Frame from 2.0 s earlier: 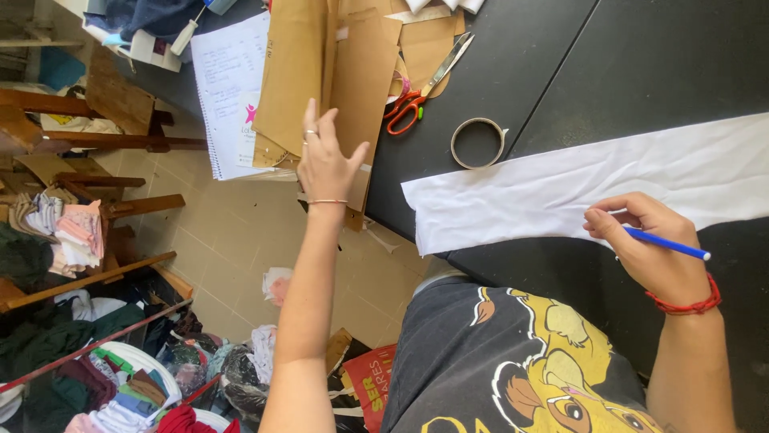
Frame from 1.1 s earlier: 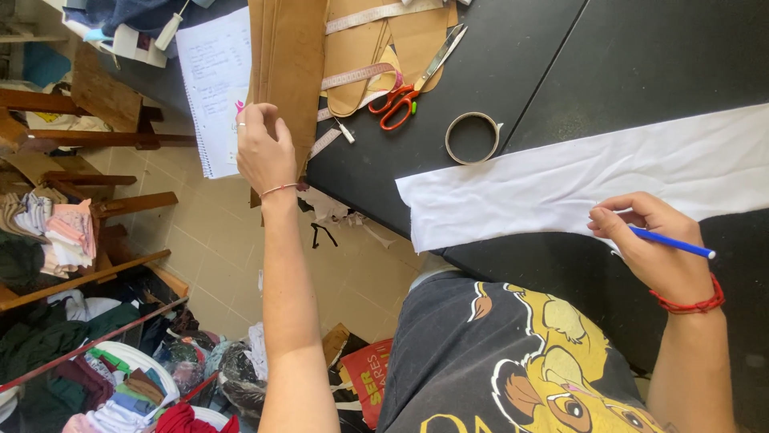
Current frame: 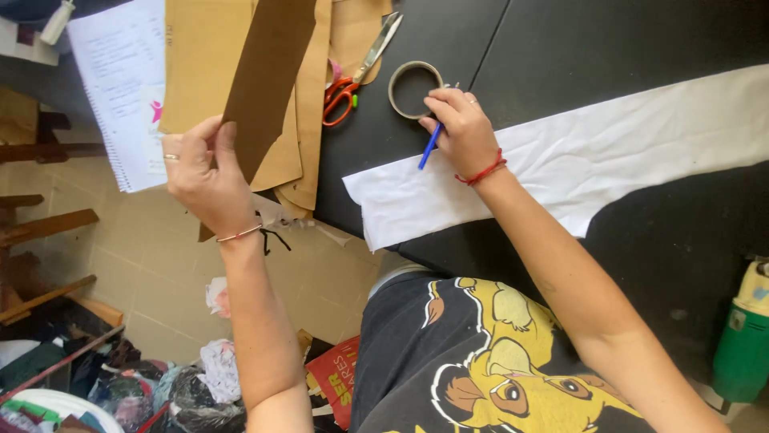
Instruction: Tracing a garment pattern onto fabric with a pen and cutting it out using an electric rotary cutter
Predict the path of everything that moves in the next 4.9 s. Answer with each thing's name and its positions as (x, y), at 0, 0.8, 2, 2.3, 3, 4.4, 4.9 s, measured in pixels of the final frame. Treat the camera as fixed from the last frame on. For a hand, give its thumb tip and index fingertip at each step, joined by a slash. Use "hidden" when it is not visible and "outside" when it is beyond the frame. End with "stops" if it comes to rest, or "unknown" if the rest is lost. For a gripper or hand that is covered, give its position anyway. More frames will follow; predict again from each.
blue pen: (434, 138) (586, 193) (614, 159) (611, 159) (607, 157) (594, 158) (671, 148)
brown cardboard pattern piece: (267, 78) (397, 74) (500, 163) (497, 163) (497, 161) (493, 163) (473, 169)
left hand: (228, 122)/(223, 120) (329, 123)/(341, 114) (475, 203)/(475, 173) (476, 200)/(478, 173) (472, 180)/(479, 175) (497, 178)/(506, 149) (557, 154)/(574, 141)
right hand: (424, 119)/(426, 110) (564, 154)/(552, 140) (598, 138)/(606, 123) (597, 134)/(605, 119) (595, 135)/(604, 120) (584, 134)/(596, 124) (704, 124)/(641, 127)

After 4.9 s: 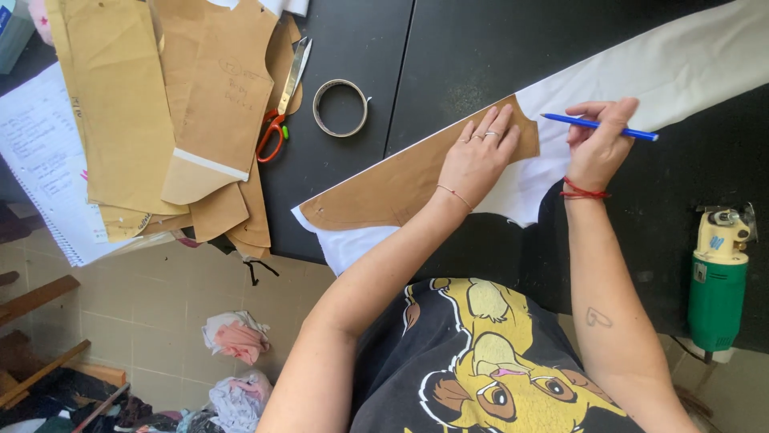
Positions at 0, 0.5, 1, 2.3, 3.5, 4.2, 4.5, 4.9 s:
blue pen: (598, 125) (561, 121) (572, 152) (588, 141) (511, 175) (333, 221) (372, 230) (457, 231)
left hand: (499, 144)/(512, 130) (495, 146)/(510, 141) (498, 150)/(526, 137) (481, 170)/(519, 143) (380, 230)/(378, 215) (298, 210)/(314, 211) (297, 208)/(315, 209) (325, 206)/(314, 198)
right hand: (622, 99)/(568, 108) (550, 98)/(547, 108) (565, 133)/(564, 140) (561, 141)/(567, 143) (480, 190)/(481, 192) (320, 234)/(308, 229) (355, 242)/(346, 241) (442, 237)/(434, 236)

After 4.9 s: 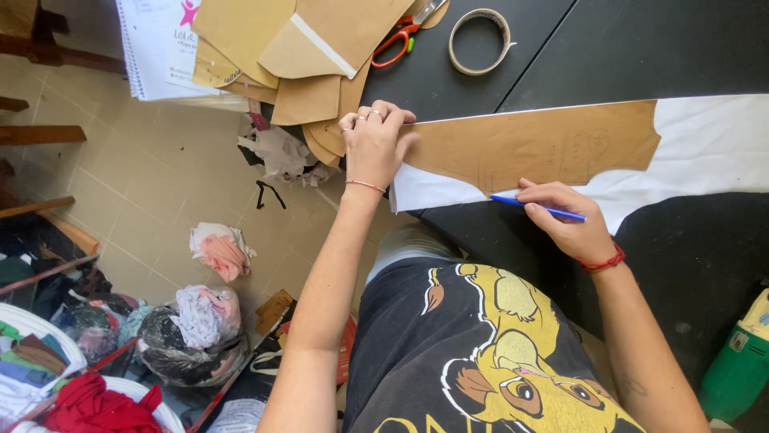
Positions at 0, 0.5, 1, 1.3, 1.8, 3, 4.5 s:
blue pen: (537, 208) (708, 302) stops
brown cardboard pattern piece: (535, 147) (572, 154) outside outside outside stops
green electric rotary cutter: (738, 361) (738, 361) (738, 361) (738, 361) (761, 350) (567, 260) (603, 202)
long white fabric strip: (685, 150) (693, 146) (639, 146) stops
left hand: (414, 134)/(410, 119) (430, 142)/(435, 144) outside (759, 407)/(750, 396) (615, 303)/(616, 301) (551, 186)/(564, 187) (552, 163)/(559, 163)
right hand: (530, 205)/(522, 201) (669, 297)/(680, 305) outside outside (741, 359)/outside (552, 236)/(584, 251) (607, 152)/(611, 180)

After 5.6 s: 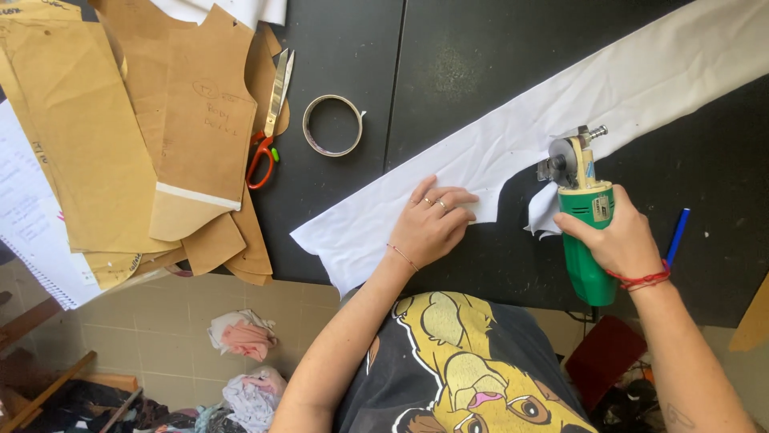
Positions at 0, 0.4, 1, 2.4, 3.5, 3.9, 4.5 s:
green electric rotary cutter: (585, 214) (584, 180) (617, 144) (580, 126) (567, 173) (535, 185) (464, 224)
left hand: (466, 213)/(463, 219) (467, 215)/(467, 221) (462, 218)/(460, 223) (465, 221)/(466, 227) (483, 256)/(493, 235) (484, 261)/(493, 242) (491, 259)/(506, 243)
right hand: (561, 220)/(590, 207) (559, 189)/(587, 169) (608, 183)/(620, 135) (560, 150)/(580, 113) (590, 201)/(560, 159) (560, 210)/(525, 171) (488, 246)/(466, 213)

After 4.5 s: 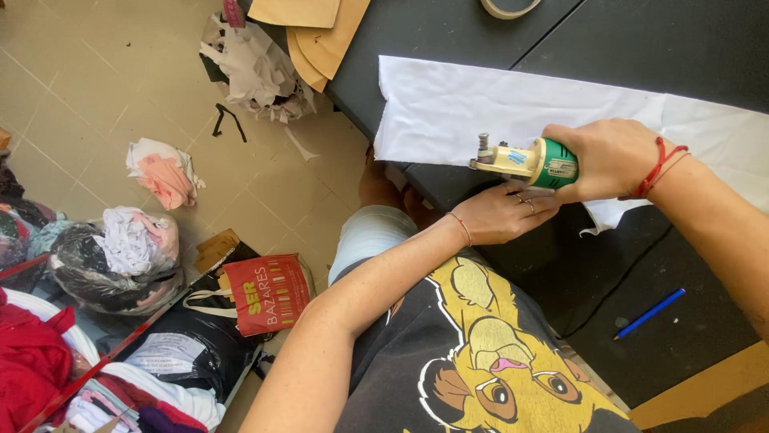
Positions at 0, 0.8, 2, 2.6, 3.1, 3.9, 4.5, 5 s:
green electric rotary cutter: (549, 164) (534, 203) (495, 147) (445, 132) (424, 127) (429, 145) (602, 294) (694, 355)
thin white fabric scrap: hidden hidden hidden (380, 118) (373, 111) (301, 110) hidden hidden
left hand: (533, 217)/(557, 210) (444, 168)/(460, 158) (408, 145)/(411, 146) (358, 108)/(365, 118) (361, 115)/(365, 116) (232, 88)/(238, 88) (402, 108)/(398, 109) (515, 32)/(539, 1)
right hand: (558, 195)/(558, 155) (516, 227)/(544, 196) (482, 174)/(505, 139) (427, 157)/(459, 127) (392, 144)/(439, 124) (400, 159)/(436, 140) (571, 285)/(615, 304) (663, 334)/(706, 374)

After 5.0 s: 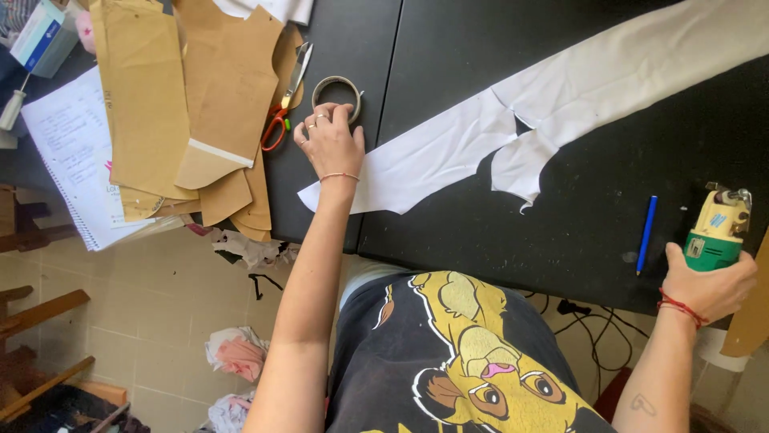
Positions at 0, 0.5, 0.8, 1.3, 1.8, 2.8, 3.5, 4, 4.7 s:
green electric rotary cutter: (713, 247) (677, 253) (510, 230) (477, 201) (470, 183) (493, 151) (670, 239) (688, 235) (634, 229)
left hand: (352, 132)/(348, 111) (439, 196)/(441, 171) (446, 156)/(456, 159) (442, 148)/(453, 152) (441, 147)/(453, 148) (438, 138)/(449, 141) (394, 148)/(389, 138) (356, 181)/(346, 174) (288, 197)/(290, 200)
right hand: (673, 245)/(737, 258) (653, 255)/(676, 259) (493, 249)/(517, 242) (454, 218)/(489, 221) (449, 196)/(484, 205) (483, 169)/(506, 180) (631, 258)/(689, 260) (655, 243)/(712, 242) (497, 110)/(494, 108)

